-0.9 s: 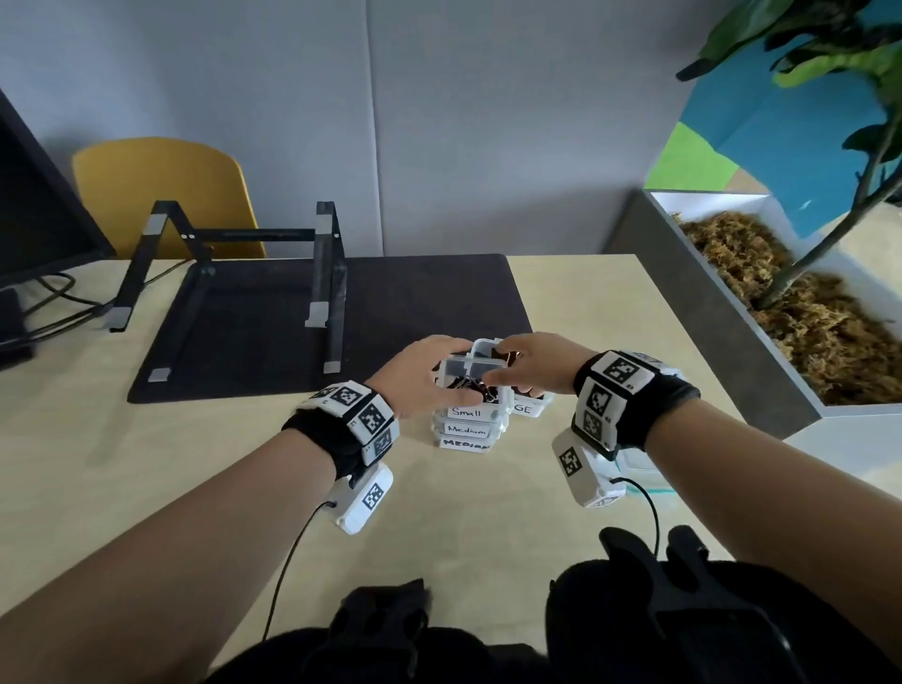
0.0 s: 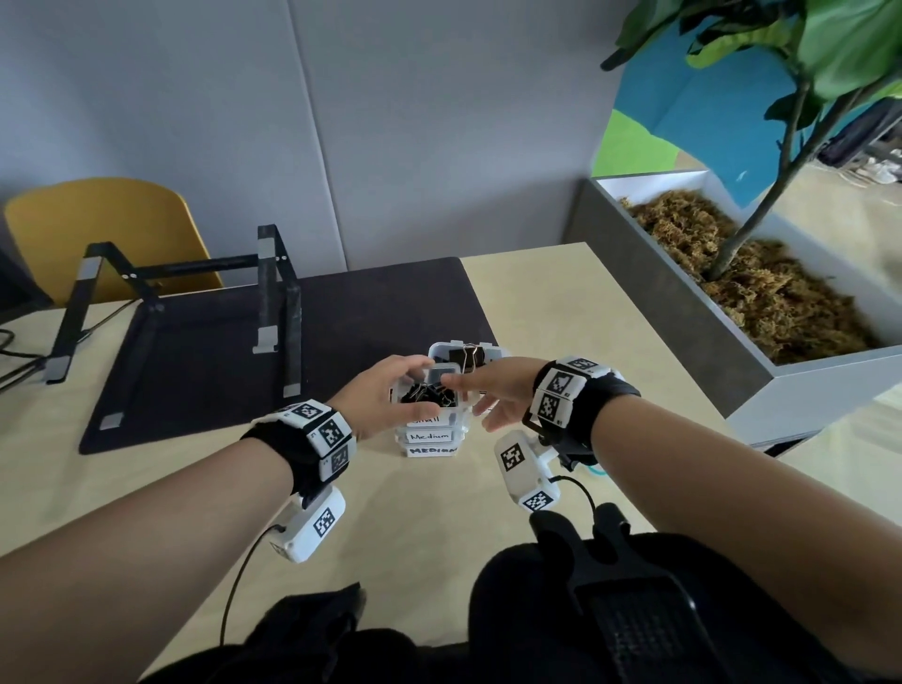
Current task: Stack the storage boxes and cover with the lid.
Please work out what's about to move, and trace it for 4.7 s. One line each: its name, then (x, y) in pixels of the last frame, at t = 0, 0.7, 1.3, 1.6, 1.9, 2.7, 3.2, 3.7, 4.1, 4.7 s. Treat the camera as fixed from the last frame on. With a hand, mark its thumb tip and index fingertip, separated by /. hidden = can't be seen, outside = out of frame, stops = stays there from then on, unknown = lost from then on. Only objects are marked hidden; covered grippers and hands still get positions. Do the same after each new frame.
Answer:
small clear plastic lid: hidden hidden hidden hidden (550, 364) (431, 375) (413, 388) (408, 386) (407, 386) (423, 384)
left hand: (436, 407)/(434, 361) (444, 411)/(438, 366) (443, 408)/(433, 363) (441, 408)/(432, 355) (446, 419)/(423, 371) (442, 416)/(421, 369) (435, 424)/(410, 360) (381, 393)/(398, 383) (408, 383)/(399, 353) (407, 381)/(416, 360)
right hand: (430, 383)/(454, 402) (452, 380)/(457, 393) (582, 436)/(599, 411) (587, 437)/(593, 426) (558, 383)/(571, 385) (456, 338)/(452, 352) (419, 364)/(436, 364) (408, 374)/(429, 364) (411, 372)/(426, 367) (428, 371)/(447, 366)

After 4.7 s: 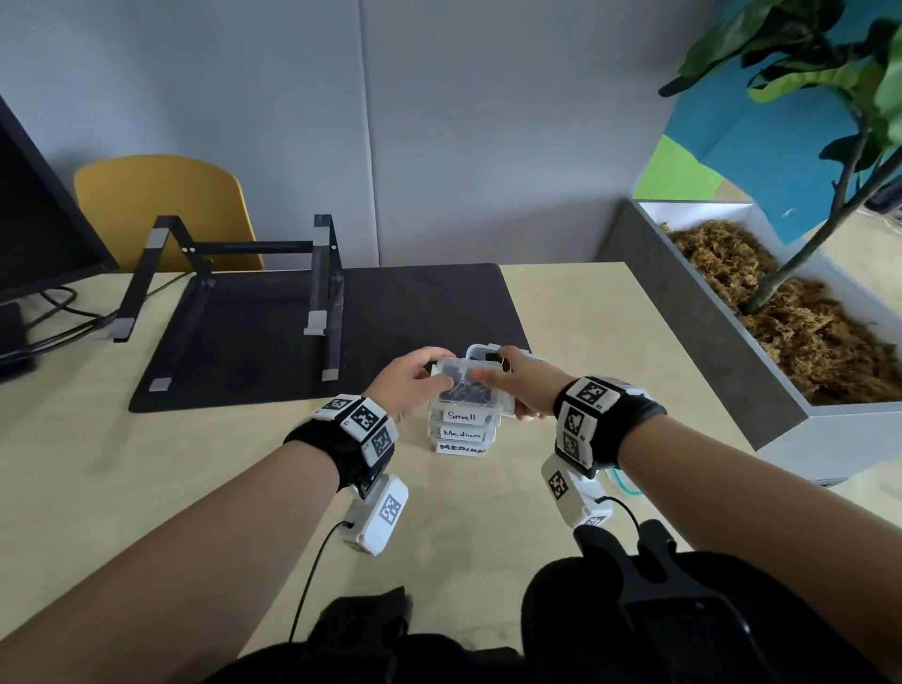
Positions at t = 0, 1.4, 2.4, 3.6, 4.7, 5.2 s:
teal-rimmed lid with yellow sticker: (624, 484) (640, 428) (512, 307) (508, 353) stops
left hand: (450, 376)/(460, 357) (474, 378)/(482, 361) (477, 325)/(480, 313) (469, 367)/(458, 372) (483, 370)/(459, 369) (481, 371)/(461, 372)
right hand: (472, 369)/(488, 367) (600, 466)/(607, 436) (533, 313)/(529, 302) (523, 371)/(549, 364) (526, 378)/(558, 383) (531, 387)/(563, 388)

